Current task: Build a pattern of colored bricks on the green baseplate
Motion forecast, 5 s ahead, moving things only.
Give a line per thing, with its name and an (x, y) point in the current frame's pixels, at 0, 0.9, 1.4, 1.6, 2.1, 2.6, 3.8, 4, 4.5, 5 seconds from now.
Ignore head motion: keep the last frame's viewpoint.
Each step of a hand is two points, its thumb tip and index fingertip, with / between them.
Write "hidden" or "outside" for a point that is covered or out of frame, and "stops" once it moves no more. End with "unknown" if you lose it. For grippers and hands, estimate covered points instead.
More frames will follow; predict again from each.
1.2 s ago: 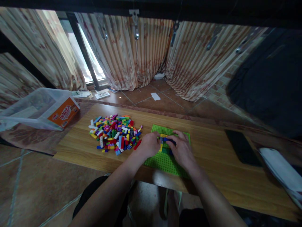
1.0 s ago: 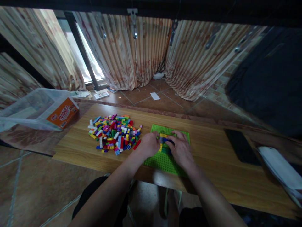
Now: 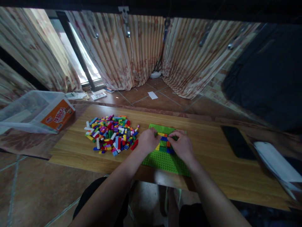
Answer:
left hand: (159, 136)/(156, 134) (160, 138)/(157, 134) (160, 138)/(157, 134) (161, 139)/(157, 134) (161, 139)/(157, 134) (155, 137)/(153, 132) (108, 139)/(115, 134) (108, 137)/(114, 135) (109, 134)/(113, 129) (155, 139)/(161, 139)
right hand: (169, 137)/(169, 137) (168, 137)/(167, 136) (168, 138)/(168, 135) (168, 138)/(168, 135) (168, 139)/(167, 135) (168, 139)/(168, 137) (167, 139)/(166, 137) (167, 138)/(166, 137) (167, 138)/(165, 136) (159, 144)/(157, 132)

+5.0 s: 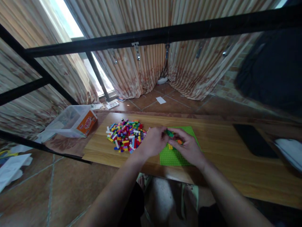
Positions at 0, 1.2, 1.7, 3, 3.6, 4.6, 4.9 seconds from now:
dark green brick: (170, 134) (181, 133) hidden (150, 145) stops
right hand: (169, 141)/(167, 131) (182, 133)/(180, 132) (174, 135)/(172, 135) (198, 130)/(193, 129) (191, 133)/(186, 133) (189, 136)/(185, 138) (182, 141)/(181, 143)

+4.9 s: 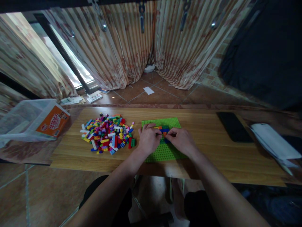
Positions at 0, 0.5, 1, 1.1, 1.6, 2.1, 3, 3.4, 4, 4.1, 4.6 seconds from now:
left hand: (160, 136)/(162, 135) (160, 136)/(162, 136) (160, 135)/(162, 136) (159, 135)/(161, 137) (160, 137)/(161, 138) (154, 130)/(157, 127) (148, 132)/(150, 129) (112, 133)/(116, 134) (106, 149)/(108, 144) (105, 148)/(108, 144) (106, 136)/(111, 131)
right hand: (167, 135)/(167, 137) (166, 136)/(166, 138) (166, 137)/(166, 138) (166, 137)/(166, 137) (166, 137)/(165, 138) (171, 131)/(171, 132) (161, 135)/(165, 128) (161, 135)/(166, 128) (162, 135)/(167, 128) (162, 134)/(167, 128) (164, 133)/(166, 128)

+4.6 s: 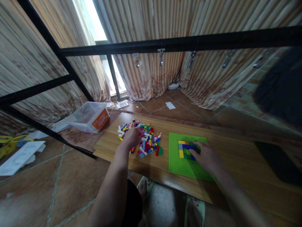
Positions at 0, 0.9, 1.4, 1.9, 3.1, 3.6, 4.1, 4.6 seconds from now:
yellow brick: hidden (189, 142) (189, 143) (184, 148) (191, 147) (186, 148) stops
left hand: (139, 138)/(143, 135) (191, 143)/(184, 142) (191, 142)/(187, 142) (191, 141)/(187, 148) (150, 132)/(148, 130) (174, 143)/(175, 147) stops
right hand: (191, 148)/(193, 144) (185, 147)/(185, 139) (186, 146)/(186, 144) (187, 145)/(184, 144) (193, 147)/(190, 146) (184, 151)/(187, 152) (187, 152)/(187, 146) (187, 151)/(185, 146)

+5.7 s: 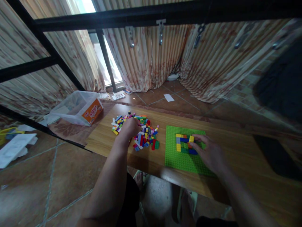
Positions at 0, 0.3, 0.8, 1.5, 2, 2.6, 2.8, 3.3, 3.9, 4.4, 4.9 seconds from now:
yellow brick: (191, 139) (195, 144) (192, 157) stops
small red brick: hidden (153, 126) (182, 141) (181, 143) stops
left hand: (139, 128)/(140, 128) (153, 128)/(156, 128) (180, 143)/(184, 144) (176, 140)/(181, 141) (176, 141)/(180, 142) (176, 141)/(180, 142) (176, 141)/(180, 142) (176, 142)/(180, 143) (177, 142)/(181, 142) (192, 161)/(185, 144) (190, 161)/(186, 146)
right hand: (191, 142)/(191, 137) (203, 141)/(200, 139) (192, 150)/(188, 144) (182, 146)/(180, 142) (182, 146)/(181, 144) (183, 145)/(180, 142) (182, 146)/(180, 143) (182, 146)/(180, 143) (190, 142)/(184, 142) (195, 140)/(188, 141) (190, 140)/(184, 141)

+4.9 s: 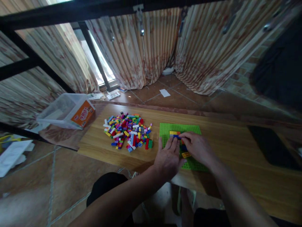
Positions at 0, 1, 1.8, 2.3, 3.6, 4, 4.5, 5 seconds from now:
pale pink brick: hidden hidden hidden (172, 136) (178, 139) stops
left hand: (184, 158)/(180, 143) (135, 132)/(135, 131) (134, 129)/(135, 130) (171, 138)/(174, 137) (172, 137)/(174, 138) (174, 145)/(175, 138) stops

